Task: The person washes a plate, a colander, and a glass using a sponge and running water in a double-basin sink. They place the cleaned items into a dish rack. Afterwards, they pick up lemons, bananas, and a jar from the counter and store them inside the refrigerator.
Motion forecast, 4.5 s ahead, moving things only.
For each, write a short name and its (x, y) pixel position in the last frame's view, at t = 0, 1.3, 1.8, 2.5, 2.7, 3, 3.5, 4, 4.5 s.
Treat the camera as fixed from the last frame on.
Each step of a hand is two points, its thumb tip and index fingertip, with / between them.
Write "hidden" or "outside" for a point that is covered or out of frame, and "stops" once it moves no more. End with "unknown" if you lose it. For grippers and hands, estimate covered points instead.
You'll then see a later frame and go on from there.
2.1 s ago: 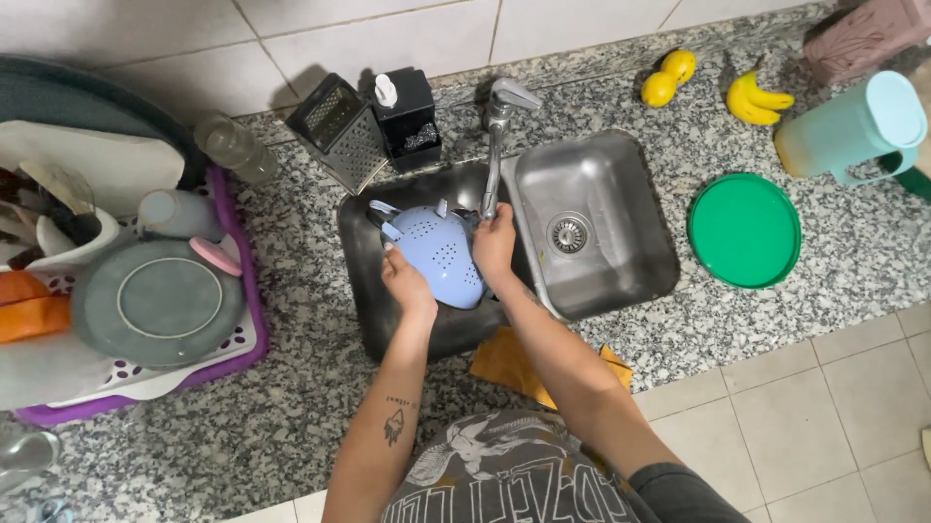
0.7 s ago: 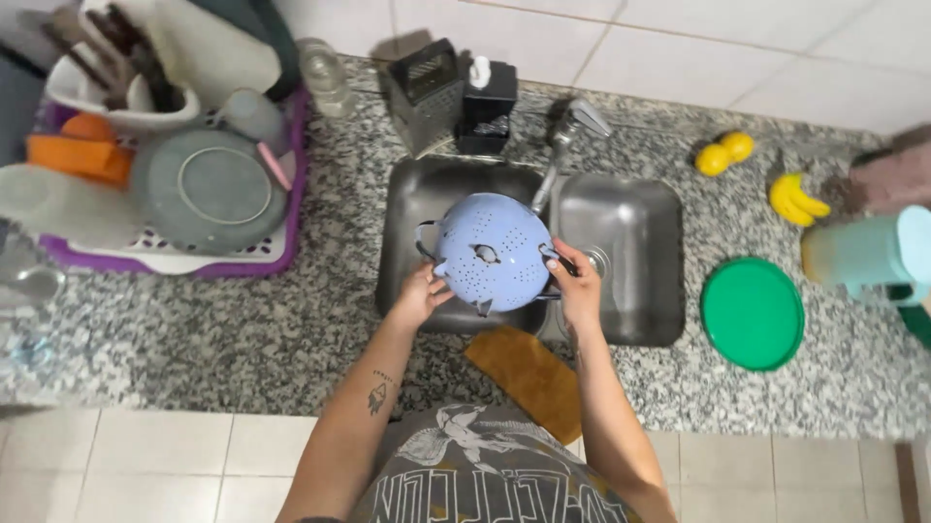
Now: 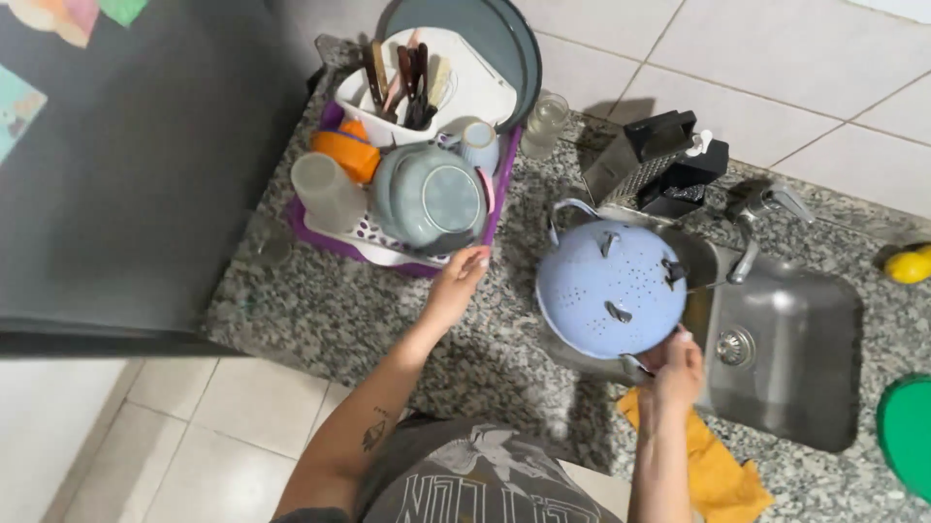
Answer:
light blue colander: (611, 288) (425, 198) stops
yellow sponge: hidden (669, 290) (669, 290) (672, 293) (696, 278) (699, 284) (704, 295) (667, 300) (678, 288)
small black-handled utensil: hidden (582, 307) (582, 307) (665, 289) (692, 281) (688, 272) (705, 275) (456, 67) (420, 62)
left hand: (489, 261)/(484, 248) (388, 235)/(368, 200) (570, 322)/(572, 315) (666, 287)/(658, 288) (694, 286)/(676, 289) (684, 277)/(672, 276) (702, 284)/(703, 272) (458, 71)/(466, 62) (426, 79)/(414, 52)
right hand: (684, 337)/(675, 333) (501, 272)/(517, 268) (645, 344)/(653, 341) (682, 289)/(679, 290) (742, 254)/(706, 264) (701, 242)/(692, 265) (716, 280)/(718, 281) (686, 284)/(676, 275) (695, 282)/(690, 266)

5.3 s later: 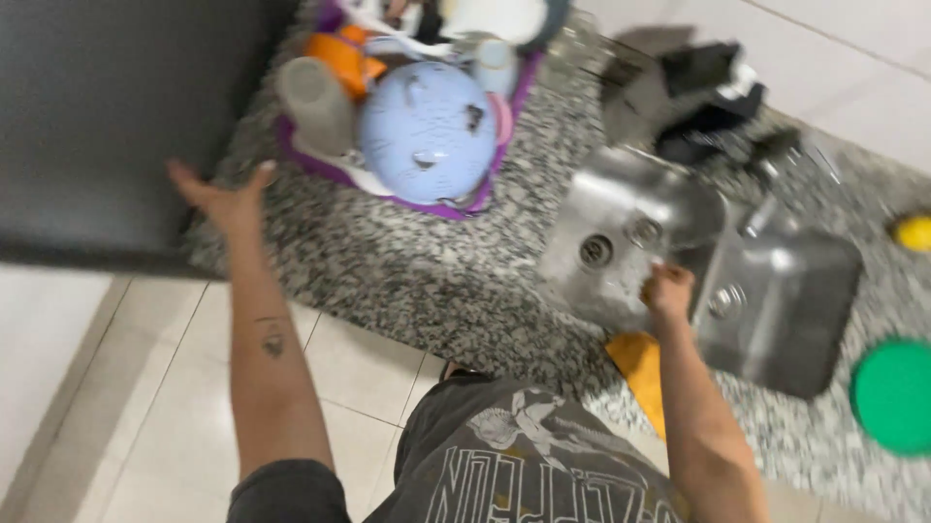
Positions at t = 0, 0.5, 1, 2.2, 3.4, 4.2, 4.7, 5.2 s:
yellow sponge: (649, 289) (675, 301) (676, 256) (721, 112) (742, 251) (730, 237) hidden hidden
clear drinking glass: (284, 209) (322, 243) (594, 287) (637, 262) (689, 248) hidden hidden (662, 247)
left hand: (268, 161)/(173, 165) (367, 249)/(310, 191) (592, 307)/(613, 266) (721, 84)/(748, 74) (692, 222)/(691, 240) unknown
right hand: (656, 263)/(651, 275) (672, 297)/(677, 291) (681, 256)/(694, 246) (745, 98)/(746, 111) (732, 252)/(753, 241) (733, 218)/(708, 228) (740, 212)/(704, 231) (744, 213)/(729, 245)

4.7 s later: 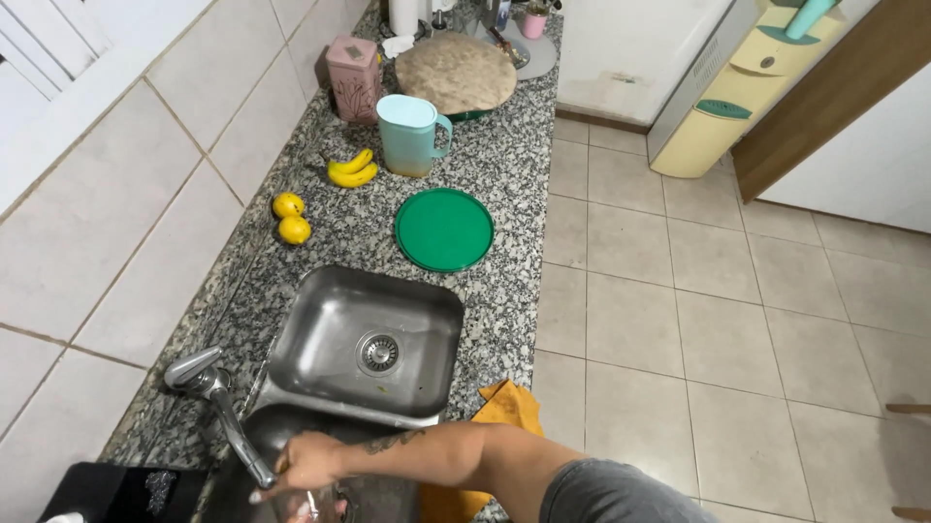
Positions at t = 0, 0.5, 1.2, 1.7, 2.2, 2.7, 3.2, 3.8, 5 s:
clear drinking glass: hidden (311, 514) outside outside (291, 522) (292, 515) (283, 515) (293, 521) (291, 504)
right hand: (251, 499)/(284, 499) (249, 507)/(297, 489) outside/(264, 513) (227, 514)/(277, 501) (243, 518)/(284, 506) (230, 497)/(259, 511) (283, 508)/(275, 509) (272, 450)/(303, 471) outside

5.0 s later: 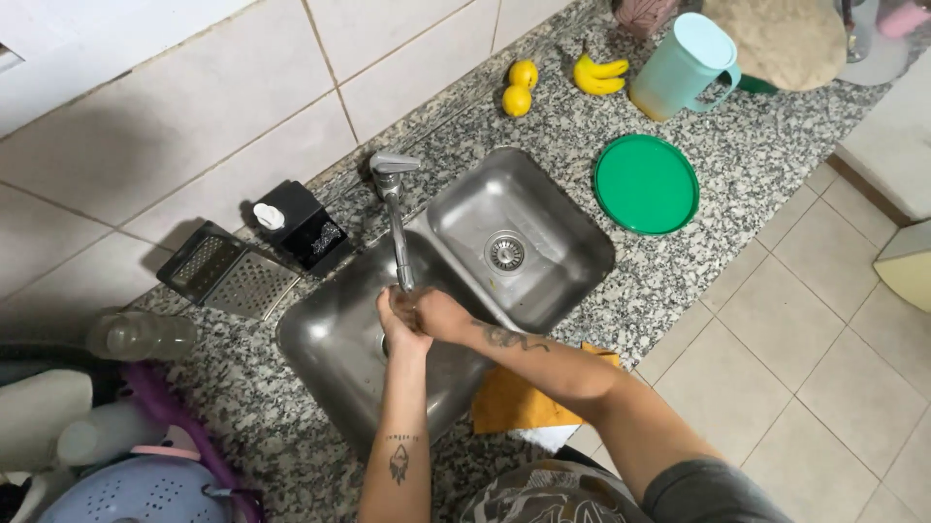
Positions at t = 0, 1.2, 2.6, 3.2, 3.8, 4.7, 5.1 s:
yellow sponge: hidden (400, 306) (424, 287) (408, 279) stops
clear drinking glass: (407, 309) (396, 308) (407, 323) (411, 310) (385, 313) (397, 305) (408, 284)
left hand: (386, 281)/(405, 286) (374, 300)/(393, 293) (399, 300)/(406, 306) (401, 280)/(412, 291) (388, 311)/(378, 297) (366, 289)/(412, 313) (364, 321)/(383, 309)
right hand: (412, 326)/(412, 329) (385, 280)/(398, 291) (421, 261)/(421, 273) (414, 336)/(405, 326) (387, 314)/(381, 304) (424, 317)/(423, 320) (421, 301)/(427, 306)

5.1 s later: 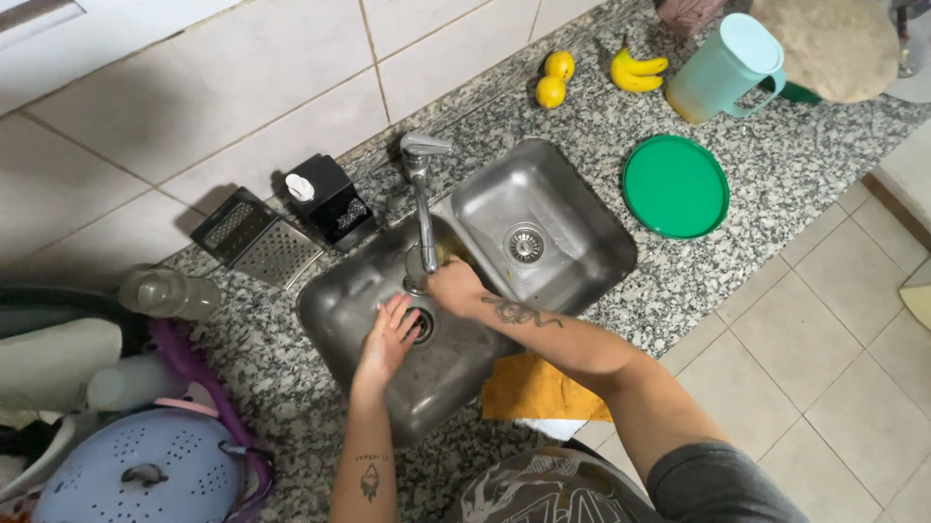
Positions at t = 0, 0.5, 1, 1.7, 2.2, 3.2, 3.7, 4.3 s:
clear drinking glass: (423, 270) (423, 279) (421, 273) (400, 300) (440, 291) (436, 282) (431, 293) (431, 292)
left hand: (378, 304)/(398, 293) (383, 309)/(413, 303) (380, 301)/(422, 304) (373, 289)/(378, 286) (451, 272)/(440, 278) (398, 307)/(415, 303) (411, 276)/(396, 278) (412, 279)/(417, 280)
right hand: (436, 288)/(441, 294) (434, 307)/(443, 307) (432, 303)/(439, 303) (390, 319)/(380, 299) (435, 315)/(422, 308) (456, 300)/(460, 303) (433, 273)/(422, 284) (439, 300)/(435, 296)

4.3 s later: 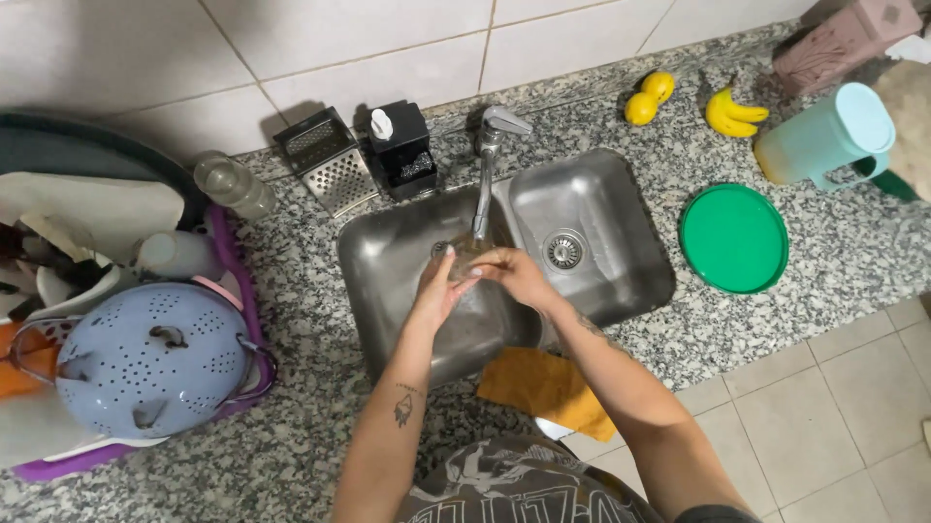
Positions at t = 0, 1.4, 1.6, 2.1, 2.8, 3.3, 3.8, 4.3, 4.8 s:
clear drinking glass: (465, 260) (362, 349) (300, 345) (299, 306) (157, 268) (119, 241) (132, 257) hidden hidden
pale blue mug: (177, 256) (177, 256) (177, 256) (161, 254) (14, 237) (1, 230) outside (88, 253) (126, 263)
left hand: (451, 242)/(454, 246) (168, 482)/(180, 453) (114, 321)/(114, 302) (140, 270)/(153, 233) (21, 266)/outside (12, 258)/outside (0, 249)/outside (81, 265)/(86, 215) (130, 276)/(133, 229)
right hand: (471, 269)/(469, 265) (332, 372)/(375, 327) (273, 370)/(305, 319) (269, 329)/(305, 279) (138, 296)/(141, 236) (56, 269)/(139, 223) (129, 289)/(119, 226) (155, 290)/(167, 223) (141, 184)/(102, 154)

